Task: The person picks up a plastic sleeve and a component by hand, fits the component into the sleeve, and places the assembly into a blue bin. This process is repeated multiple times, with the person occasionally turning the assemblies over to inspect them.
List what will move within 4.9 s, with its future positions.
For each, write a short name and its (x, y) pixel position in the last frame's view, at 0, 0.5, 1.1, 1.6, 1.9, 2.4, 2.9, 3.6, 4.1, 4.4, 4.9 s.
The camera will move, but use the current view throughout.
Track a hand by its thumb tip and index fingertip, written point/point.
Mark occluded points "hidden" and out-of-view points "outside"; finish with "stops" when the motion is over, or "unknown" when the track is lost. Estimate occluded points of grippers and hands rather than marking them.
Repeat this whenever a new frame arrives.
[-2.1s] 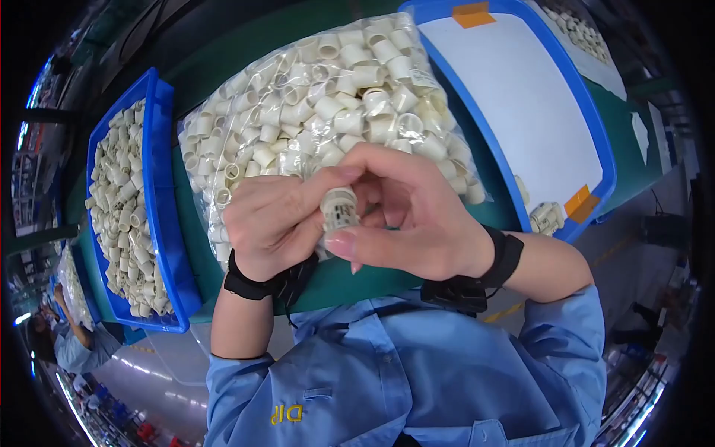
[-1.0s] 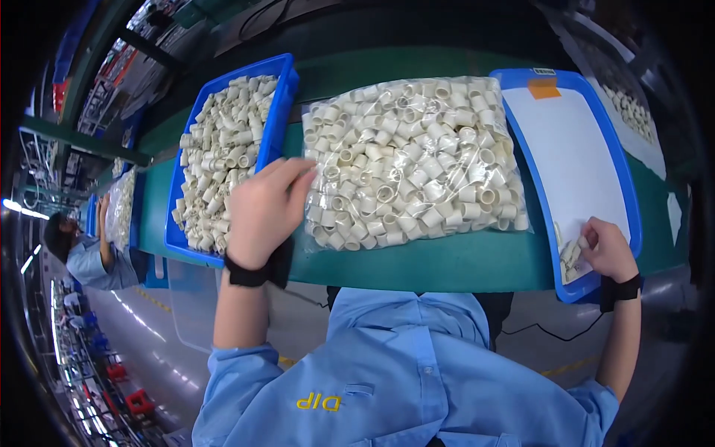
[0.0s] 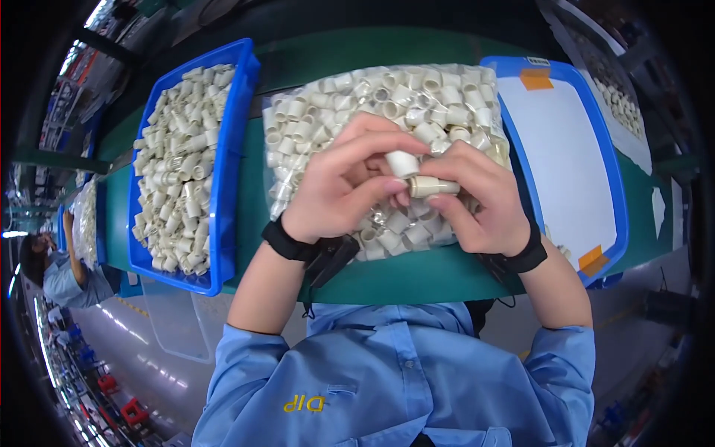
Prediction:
white plastic sleeve: (402, 163) (390, 176) (399, 180) (407, 183) (391, 194) (392, 186) (399, 186) (399, 184) (399, 193) (401, 194) (412, 208)
cream cylindrical component: (432, 187) (446, 180) (415, 203) (414, 200) (398, 202) (422, 203) (409, 201) (418, 202) (409, 214) (407, 215) (418, 225)
left hand: (400, 185)/(418, 145) (397, 185)/(403, 156) (404, 188)/(429, 171) (402, 200)/(419, 175) (389, 199)/(409, 178) (387, 193)/(405, 165) (385, 190)/(414, 162) (388, 183)/(411, 159) (396, 191)/(412, 166) (397, 197)/(412, 171) (412, 204)/(421, 175)
right hand: (434, 200)/(422, 171) (435, 195)/(441, 169) (421, 219)/(423, 188) (428, 213)/(422, 192) (426, 216)/(404, 203) (432, 213)/(428, 192) (429, 228)/(424, 205) (417, 212)/(429, 191) (403, 223)/(421, 200) (400, 228)/(419, 204) (426, 231)/(408, 181)

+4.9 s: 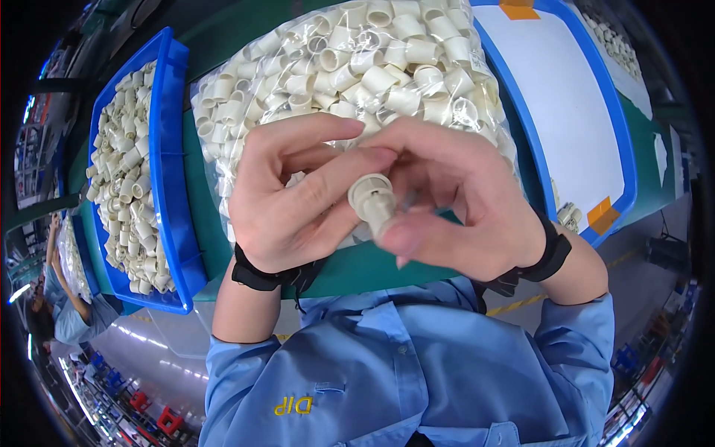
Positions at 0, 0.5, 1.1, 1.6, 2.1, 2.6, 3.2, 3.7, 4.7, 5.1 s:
white plastic sleeve: (370, 191) (355, 201) (407, 212) (433, 325) (353, 344) hidden hidden hidden hidden hidden
cream cylindrical component: (381, 213) (392, 193) (442, 221) (454, 332) (371, 349) hidden hidden hidden hidden hidden
cream cylindrical component: hidden hidden hidden hidden hidden hidden (566, 165) (397, 116) (423, 158) (384, 190)
left hand: (374, 182)/(376, 142) (384, 204)/(381, 158) (405, 236)/(407, 202) (410, 342)/(411, 338) (357, 353)/(341, 339) (67, 256)/(75, 242) (290, 119)/(291, 113) (305, 117)/(290, 87) (362, 180)/(375, 146) (357, 177)/(382, 136)
right hand: (389, 228)/(360, 153) (419, 160)/(341, 197) (494, 227)/(371, 160) (473, 342)/(400, 257) (527, 294)/(491, 251) (571, 223)/(571, 201) (555, 173)/(562, 157) (397, 142)/(398, 112) (410, 191)/(415, 155) (404, 208)/(393, 180)

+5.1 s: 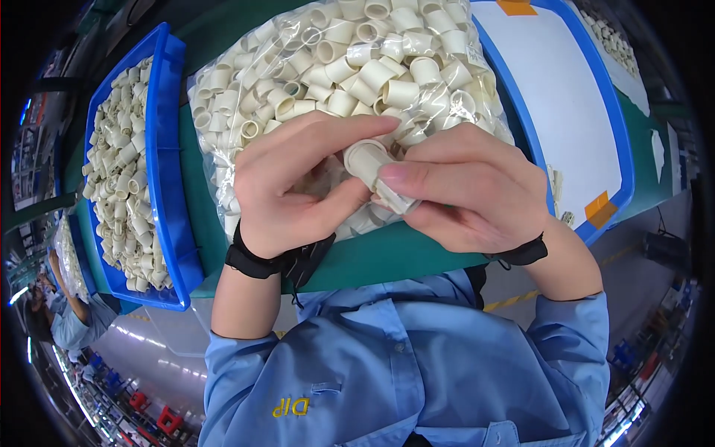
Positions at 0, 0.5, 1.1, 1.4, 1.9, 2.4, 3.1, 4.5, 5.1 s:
white plastic sleeve: (364, 155) (356, 147) (367, 160) (364, 159) (360, 162) (383, 200) (353, 221) (116, 258) hidden
cream cylindrical component: (382, 180) (385, 182) (387, 181) (382, 188) (378, 194) (404, 216) (389, 233) (107, 243) hidden
cream cylindrical component: hidden hidden hidden hidden hidden hidden hidden (587, 174) (421, 135)
left hand: (354, 169)/(380, 126) (348, 164)/(377, 116) (357, 162)/(385, 124) (352, 164)/(378, 127) (359, 157)/(375, 119) (382, 202)/(393, 150) (369, 233)/(352, 171) (128, 263)/(112, 254) (269, 160)/(270, 155)
right hand: (402, 199)/(391, 169) (409, 209)/(397, 181) (401, 188)/(390, 155) (399, 190)/(390, 159) (391, 218)/(401, 136) (424, 221)/(358, 180) (428, 259)/(362, 187) (587, 185)/(593, 177) (441, 156)/(448, 131)

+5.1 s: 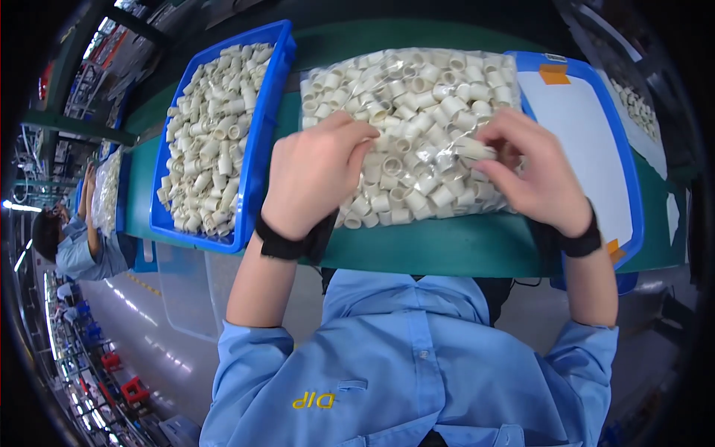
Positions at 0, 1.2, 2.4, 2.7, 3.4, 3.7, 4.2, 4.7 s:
white plastic sleeve: hidden (430, 138) (445, 161) (441, 162) (446, 167) (449, 168) (447, 171) (453, 176)
cream cylindrical component: (475, 150) (468, 148) (458, 173) (453, 168) (461, 183) (459, 190) stops
left hand: (365, 146)/(367, 142) (436, 151)/(444, 121) (442, 171)/(445, 140) (440, 176)/(443, 141) (435, 169)/(446, 142) (443, 174)/(451, 151) (443, 172)/(454, 150) (455, 181)/(465, 158)
right hand: (486, 167)/(492, 149) (478, 163)/(476, 133) (461, 201)/(471, 176) (461, 195)/(464, 173) (461, 182)/(457, 156) (461, 196)/(460, 164) (462, 198)/(480, 174) (457, 197)/(470, 177)

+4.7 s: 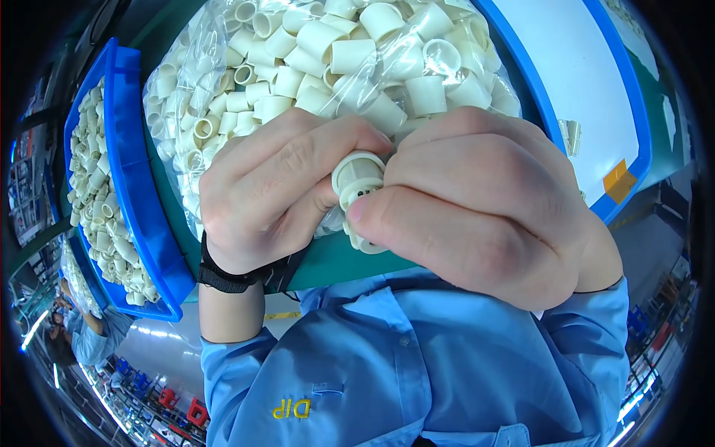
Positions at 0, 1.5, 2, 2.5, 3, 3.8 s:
white plastic sleeve: (359, 173) (356, 184) (350, 190) (348, 169) (366, 184) (361, 177)
cream cylindrical component: (363, 209) (359, 227) (356, 230) (368, 202) (374, 224) (373, 218)
left hand: (367, 178)/(372, 131) (354, 164)/(365, 127) (341, 175)/(354, 139) (355, 164)/(355, 125) (370, 183)/(379, 137) (351, 170)/(373, 126)
right hand: (377, 204)/(372, 211) (365, 238)/(382, 238) (368, 240)/(385, 243) (371, 233)/(386, 197) (368, 238)/(389, 236) (371, 243)/(409, 224)

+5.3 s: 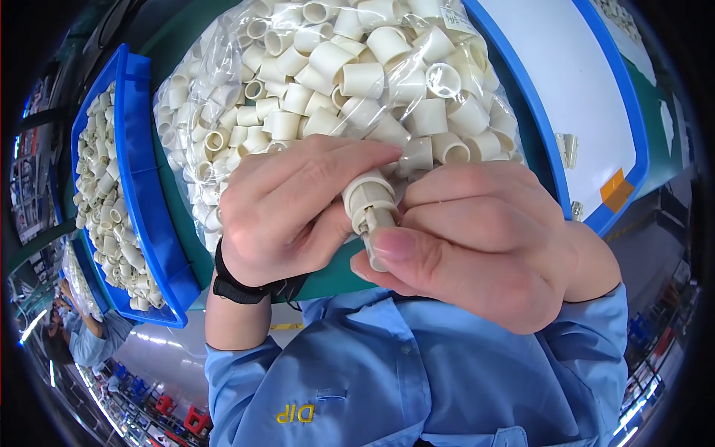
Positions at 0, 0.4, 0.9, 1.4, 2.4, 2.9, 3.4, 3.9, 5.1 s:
white plastic sleeve: (368, 194) (359, 173) (345, 158) (345, 153) (325, 148) (289, 185) (131, 279) hidden hidden
cream cylindrical component: (378, 229) (379, 210) (370, 216) (372, 201) (358, 192) (327, 217) (131, 255) hidden hidden
cream cylindrical component: hidden hidden hidden hidden hidden hidden hidden (572, 146) (398, 148)
left hand: (353, 184)/(386, 144) (344, 174)/(373, 117) (328, 185)/(325, 87) (352, 208)/(315, 83) (329, 192)/(296, 75) (298, 184)/(285, 110) (140, 275)/(117, 265) (142, 282)/(125, 269) (331, 180)/(339, 153)
right hand: (380, 252)/(386, 240) (385, 236)/(387, 217) (385, 252)/(389, 217) (388, 238)/(358, 124) (383, 217)/(335, 123) (363, 236)/(302, 157) (596, 164)/(594, 137) (568, 161)/(561, 125) (409, 134)/(377, 85)

